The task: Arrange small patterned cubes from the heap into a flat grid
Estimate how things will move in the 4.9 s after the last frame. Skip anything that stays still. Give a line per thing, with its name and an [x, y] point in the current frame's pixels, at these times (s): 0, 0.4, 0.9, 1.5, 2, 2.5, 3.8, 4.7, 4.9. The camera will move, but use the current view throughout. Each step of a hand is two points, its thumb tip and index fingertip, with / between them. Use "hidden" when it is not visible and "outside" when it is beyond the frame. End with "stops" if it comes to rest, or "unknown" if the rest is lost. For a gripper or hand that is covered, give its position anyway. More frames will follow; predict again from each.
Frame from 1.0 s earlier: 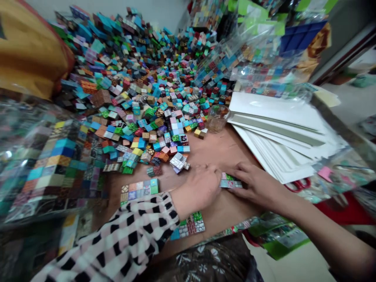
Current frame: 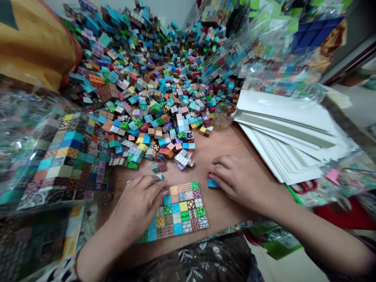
strip of multicolored cubes: [220, 183] [219, 182] [219, 181] [198, 174] [186, 176] [171, 179] [162, 181] stops
green patterned cube: [233, 177] [232, 178] [231, 178] [212, 173] [198, 170] [183, 174] stops
cluster of gray, white and purple cubes: [184, 160] [179, 159] [188, 153] stops
left hand: [164, 190]/[167, 183] [158, 197]/[164, 186] [172, 221]/[173, 193] [179, 235]/[179, 197] [177, 234]/[176, 195] [179, 236]/[176, 195] [200, 226]/[194, 182] [153, 212]/[145, 184] [161, 243]/[150, 187]
right hand: [213, 177]/[206, 173] [183, 167]/[179, 168] [221, 184]/[212, 166] [207, 179]/[200, 169] [206, 181]/[197, 167] [203, 182]/[185, 172] [210, 177]/[200, 167] [190, 240]/[172, 196] [185, 252]/[168, 193]

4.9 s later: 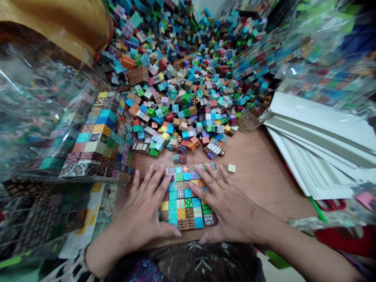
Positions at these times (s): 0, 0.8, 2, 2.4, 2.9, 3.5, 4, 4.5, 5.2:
left hand: [178, 231]/[171, 175] [180, 223]/[173, 179] [170, 191]/[171, 169] [174, 187]/[179, 172] [179, 198]/[180, 174] [186, 226]/[184, 179] [186, 227]/[184, 180] [185, 221]/[184, 182] [185, 217]/[185, 183]
right hand: [201, 243]/[188, 184] [190, 211]/[189, 171] [185, 240]/[179, 193] [183, 228]/[177, 191] [189, 239]/[183, 182] [191, 229]/[183, 176] [208, 173]/[208, 150] [208, 149]/[209, 139] [212, 155]/[210, 142]

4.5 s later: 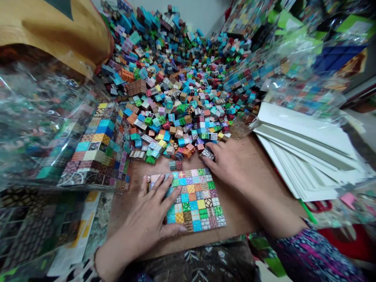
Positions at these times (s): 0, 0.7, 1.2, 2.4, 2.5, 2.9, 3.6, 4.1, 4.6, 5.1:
cluster of gray, white and purple cubes: [208, 154] [210, 158] [209, 157] [203, 187] [199, 190] [194, 193] [198, 206] [198, 207] [197, 206] [206, 194]
dark cobblestone cube: hidden hidden hidden [202, 179] [198, 182] [192, 189] [191, 214] [190, 214] [188, 211] [182, 194]
left hand: [182, 228]/[181, 188] [182, 224]/[182, 189] [181, 223]/[181, 188] [187, 192]/[188, 181] [187, 187]/[193, 186] [184, 187]/[189, 186] [194, 192]/[196, 179] [199, 194]/[195, 179] [199, 191]/[194, 178] [197, 202]/[186, 191]
right hand: [204, 156]/[205, 146] [208, 161]/[206, 149] [207, 162]/[203, 149] [202, 196]/[200, 172] [202, 198]/[197, 175] [195, 209]/[189, 182] [201, 217]/[190, 189] [200, 217]/[190, 201] [198, 216]/[188, 198] [202, 200]/[199, 185]

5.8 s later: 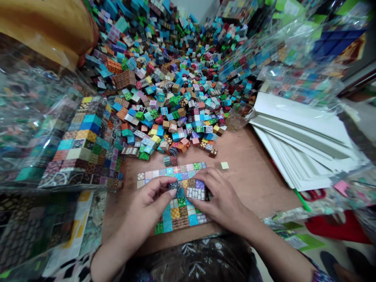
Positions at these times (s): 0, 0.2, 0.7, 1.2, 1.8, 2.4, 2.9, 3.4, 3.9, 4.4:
pale cream cube: [224, 165] [224, 165] [224, 165] [224, 165] [224, 165] [224, 165] [223, 166] [223, 166] [181, 181] [176, 186]
dark cobblestone cube: [175, 186] [174, 191] [176, 196] [175, 195] [178, 198] stops
left hand: [179, 189]/[177, 181] [177, 193]/[177, 185] [179, 196]/[184, 192] [175, 198]/[180, 190] [176, 200]/[182, 192] [175, 200]/[181, 191] [176, 201]/[180, 190] [177, 199]/[175, 186] [166, 189]/[170, 182] [167, 196]/[174, 182]
right hand: [191, 195]/[192, 180] [192, 199]/[191, 183] [190, 201]/[191, 183] [194, 202]/[192, 184] [191, 202]/[189, 186] [191, 201]/[188, 185] [220, 175]/[216, 162] [226, 168]/[223, 164] [183, 184]/[182, 177] [182, 201]/[182, 179]

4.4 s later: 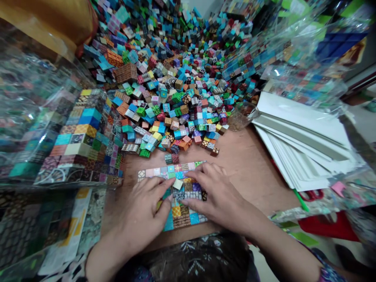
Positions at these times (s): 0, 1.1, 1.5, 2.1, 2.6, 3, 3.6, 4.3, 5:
cluster of gray, white and purple cubes: [193, 192] [193, 191] [193, 191] [192, 191] [186, 190] stops
left hand: [169, 194]/[176, 180] [168, 188]/[180, 178] [173, 188]/[178, 181] [179, 201]/[180, 181] [172, 198]/[175, 182] [173, 202]/[173, 182] [170, 179]/[168, 169] [173, 159]/[166, 157] [173, 158]/[170, 155]
right hand: [184, 200]/[184, 178] [192, 200]/[189, 182] [192, 201]/[188, 183] [191, 200]/[188, 182] [184, 199]/[182, 182] [188, 199]/[185, 175] [224, 160]/[222, 159] stops

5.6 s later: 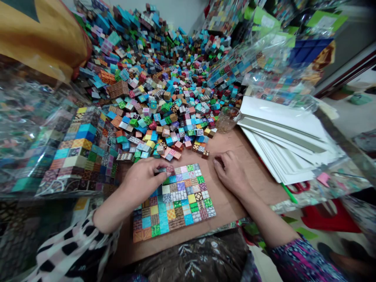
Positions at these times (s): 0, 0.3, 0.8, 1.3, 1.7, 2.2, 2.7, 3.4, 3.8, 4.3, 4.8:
pale cream cube: [166, 189] [166, 189] [166, 189] [166, 190] [166, 189] [165, 190] [166, 189] [161, 194] stops
dark cobblestone cube: [167, 197] [167, 197] [167, 197] [167, 196] [167, 197] [167, 198] [166, 198] [162, 202] stops
teal and dark red cube pair: [167, 171] [168, 178] [168, 179] [168, 180] [169, 180] [169, 180] [168, 180] [164, 184] stops
left hand: [169, 171]/[170, 169] [168, 179]/[169, 175] [167, 180]/[169, 176] [171, 198]/[169, 175] [172, 200]/[169, 178] [172, 199]/[168, 180] [171, 199]/[166, 179] [166, 203]/[161, 180] [171, 217]/[165, 183] [175, 218]/[167, 185] [165, 209]/[162, 179]

